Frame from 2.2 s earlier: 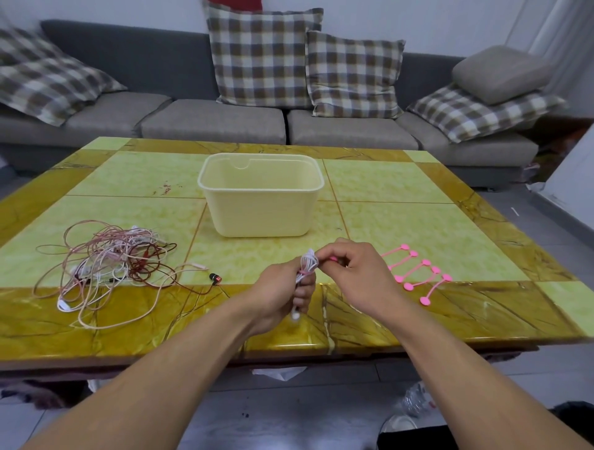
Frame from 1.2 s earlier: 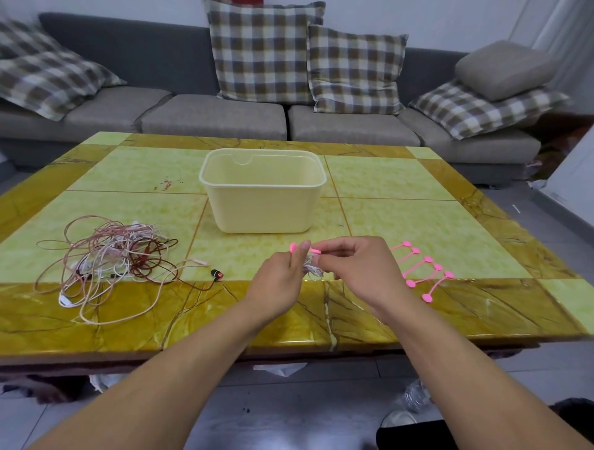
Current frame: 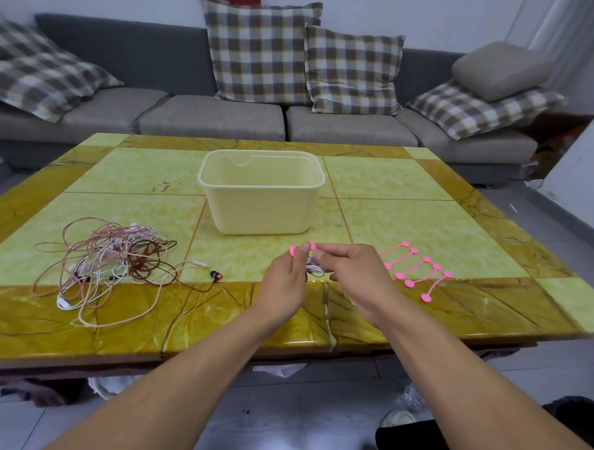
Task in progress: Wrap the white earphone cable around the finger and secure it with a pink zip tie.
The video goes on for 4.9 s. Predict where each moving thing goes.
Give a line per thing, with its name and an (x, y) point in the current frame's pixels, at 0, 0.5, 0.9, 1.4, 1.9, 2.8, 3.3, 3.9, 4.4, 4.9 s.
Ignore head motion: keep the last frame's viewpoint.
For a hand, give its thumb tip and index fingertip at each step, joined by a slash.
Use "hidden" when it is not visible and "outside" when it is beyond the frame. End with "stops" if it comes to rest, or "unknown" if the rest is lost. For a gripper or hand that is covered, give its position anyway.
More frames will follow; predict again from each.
coiled white earphones: (314, 265) (319, 263) (313, 270) (305, 278) (291, 249) (295, 255) (287, 258) (291, 270) (301, 276) (295, 277)
pink cable tie: (302, 249) (306, 247) (294, 256) (307, 257) (292, 248) (301, 242) (296, 249) (294, 253) (297, 256) (293, 262)
left hand: (305, 240)/(303, 274) (314, 238)/(329, 285) (305, 243)/(321, 275) (300, 243)/(320, 271) (285, 237)/(302, 244) (297, 246)/(313, 251) (290, 246)/(296, 257) (295, 269)/(304, 261) (300, 270)/(305, 262) (296, 268)/(306, 267)
right hand: (311, 251)/(308, 244) (318, 262)/(309, 252) (314, 260)/(301, 255) (303, 260)/(304, 256) (292, 249)/(292, 249) (297, 244)/(300, 244) (291, 250)/(294, 253) (296, 249)/(304, 249) (295, 254)/(299, 254) (294, 260)/(292, 256)

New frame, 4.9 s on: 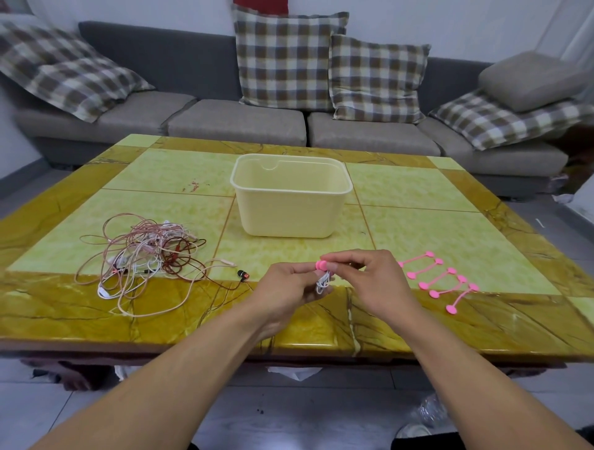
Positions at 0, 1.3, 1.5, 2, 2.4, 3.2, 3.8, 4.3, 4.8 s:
coiled white earphones: (323, 280) (324, 265) (318, 268) (325, 273) (323, 269) (320, 270) (316, 264) (316, 239) (318, 234)
pink cable tie: (321, 265) (325, 268) (329, 261) (328, 274) (331, 258) (321, 262) (318, 258) (313, 236) (313, 233)
left hand: (323, 271)/(332, 272) (324, 276)/(329, 267) (319, 271)/(325, 266) (322, 280)/(323, 271) (315, 261)/(316, 263) (305, 260)/(304, 263) (298, 257)/(298, 258) (273, 203)/(278, 217) (271, 189)/(275, 203)
right hand: (323, 263)/(321, 259) (327, 271)/(321, 262) (326, 262)/(326, 261) (323, 281)/(322, 262) (322, 258)/(323, 257) (308, 268)/(317, 270) (308, 264)/(315, 266) (314, 245)/(319, 234) (312, 237)/(319, 224)

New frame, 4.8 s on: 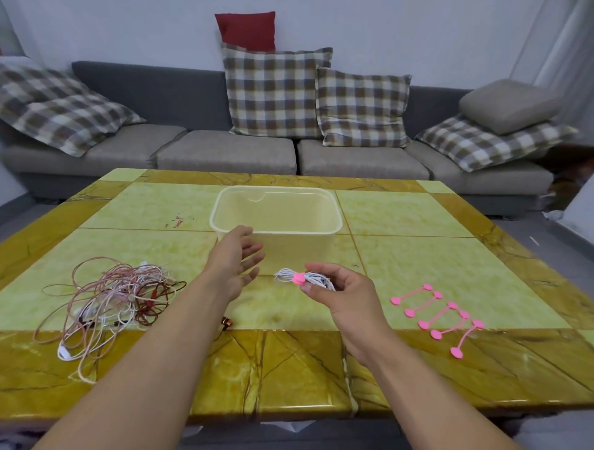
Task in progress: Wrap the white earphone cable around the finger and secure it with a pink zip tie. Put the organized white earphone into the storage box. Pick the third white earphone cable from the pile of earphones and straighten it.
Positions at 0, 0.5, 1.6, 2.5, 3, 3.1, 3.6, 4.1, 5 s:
coiled white earphones: (304, 279) (304, 275) (318, 289) hidden hidden hidden hidden hidden hidden
pink cable tie: (299, 278) (294, 274) (320, 287) hidden hidden hidden hidden hidden hidden
cream plastic storage box: (277, 232) (302, 266) (304, 253) (293, 242) (276, 225) stops
tangled pile of earphones: (121, 299) (121, 299) (121, 299) (121, 299) (121, 299) (113, 303) (187, 316) (173, 320) (176, 313)
left hand: (254, 228)/(259, 241) (273, 318)/(274, 319) (281, 297)/(282, 305) (243, 282)/(245, 280) (166, 267)/(171, 273) (144, 276)/(130, 263) (135, 343)/(135, 341) (90, 332)/(116, 305) (178, 303)/(168, 301)
right hand: (298, 281)/(306, 266) (308, 276)/(302, 259) (337, 271)/(316, 260) (295, 239)/(295, 238) (264, 255)/(263, 223) (240, 269)/(230, 253) (211, 279)/(202, 262) (232, 301)/(224, 287) (233, 296)/(233, 302)

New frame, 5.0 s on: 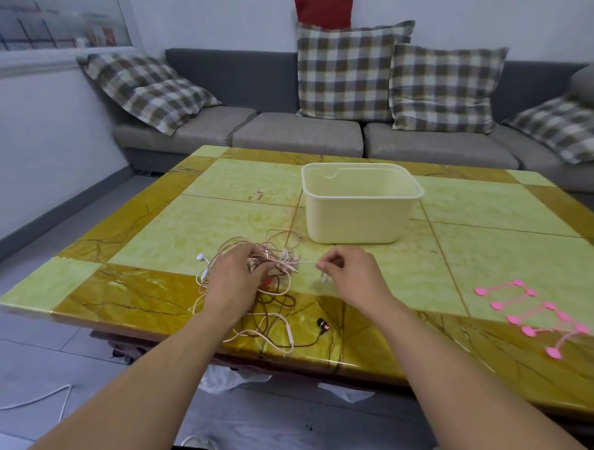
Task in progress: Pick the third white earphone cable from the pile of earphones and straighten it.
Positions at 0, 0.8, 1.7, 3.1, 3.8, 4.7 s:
tangled pile of earphones: (263, 274) (285, 273) (289, 280) (262, 269) (270, 272) (272, 269)
loose white earphones: (314, 264) (345, 274) (326, 287) (342, 284) (356, 279) (345, 228)
left hand: (273, 263)/(265, 259) (274, 251)/(280, 249) (306, 279)/(287, 273) (266, 261)/(220, 229) (285, 265)/(283, 263) (273, 268)/(249, 251)
right hand: (319, 263)/(320, 268) (361, 259)/(365, 258) (321, 289)/(331, 290) (368, 257)/(355, 269) (295, 291)/(297, 271) (396, 195)/(383, 201)

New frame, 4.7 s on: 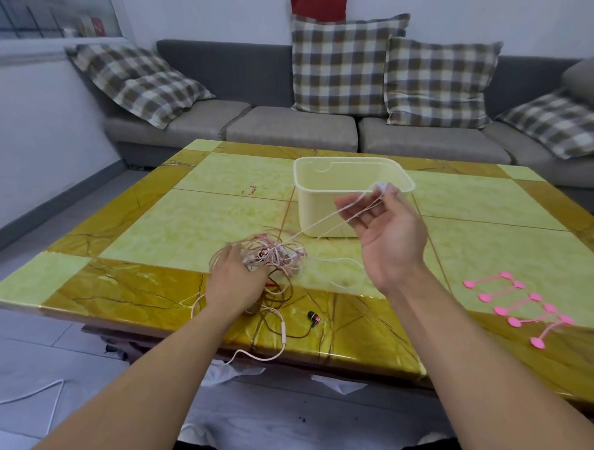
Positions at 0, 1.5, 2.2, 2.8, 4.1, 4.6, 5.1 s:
tangled pile of earphones: (265, 264) (269, 272) (281, 277) (285, 278) (259, 276) (257, 272) (245, 259)
loose white earphones: (334, 221) (323, 281) (360, 287) (369, 280) (361, 273) (326, 265) (354, 268)
left hand: (264, 262)/(241, 245) (287, 273)/(284, 272) (292, 244)/(286, 248) (298, 257)/(293, 259) (268, 256)/(268, 254) (265, 252)/(262, 253) (224, 258)/(231, 229)
right hand: (385, 187)/(371, 193) (339, 278)/(333, 282) (380, 256)/(379, 250) (299, 261)/(309, 269) (268, 281)/(279, 279) (333, 191)/(330, 201) (462, 153)/(454, 167)

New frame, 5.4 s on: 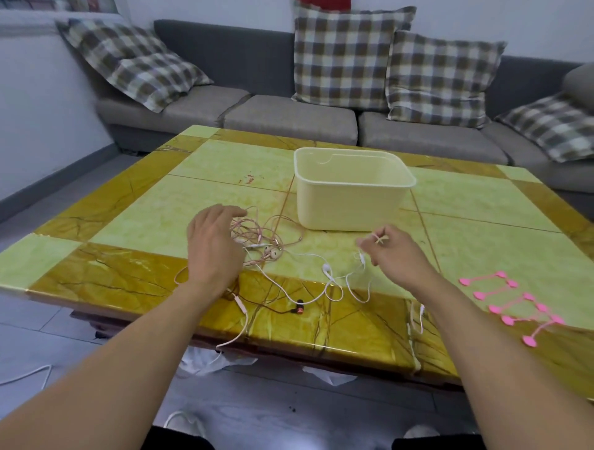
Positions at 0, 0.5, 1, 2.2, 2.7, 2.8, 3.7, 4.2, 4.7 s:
tangled pile of earphones: (247, 248) (234, 250) (220, 247) stops
loose white earphones: (348, 274) (360, 251) (409, 225) (367, 258) (356, 240) (354, 245) (358, 264) (366, 268) (359, 274)
left hand: (228, 249)/(242, 215) (299, 266)/(296, 267) (256, 263)/(262, 233) (288, 217)/(294, 219) (336, 201)/(347, 200) (341, 201)/(354, 199) (321, 233)/(323, 246) (320, 233)/(324, 231) (338, 241)/(339, 237)
right hand: (357, 239)/(370, 245) (363, 234)/(371, 250) (417, 205)/(409, 216) (462, 202)/(430, 199) (342, 253)/(344, 220) (339, 251)/(336, 246) (365, 244)/(360, 257) (378, 228)/(394, 238) (349, 240)/(343, 247)

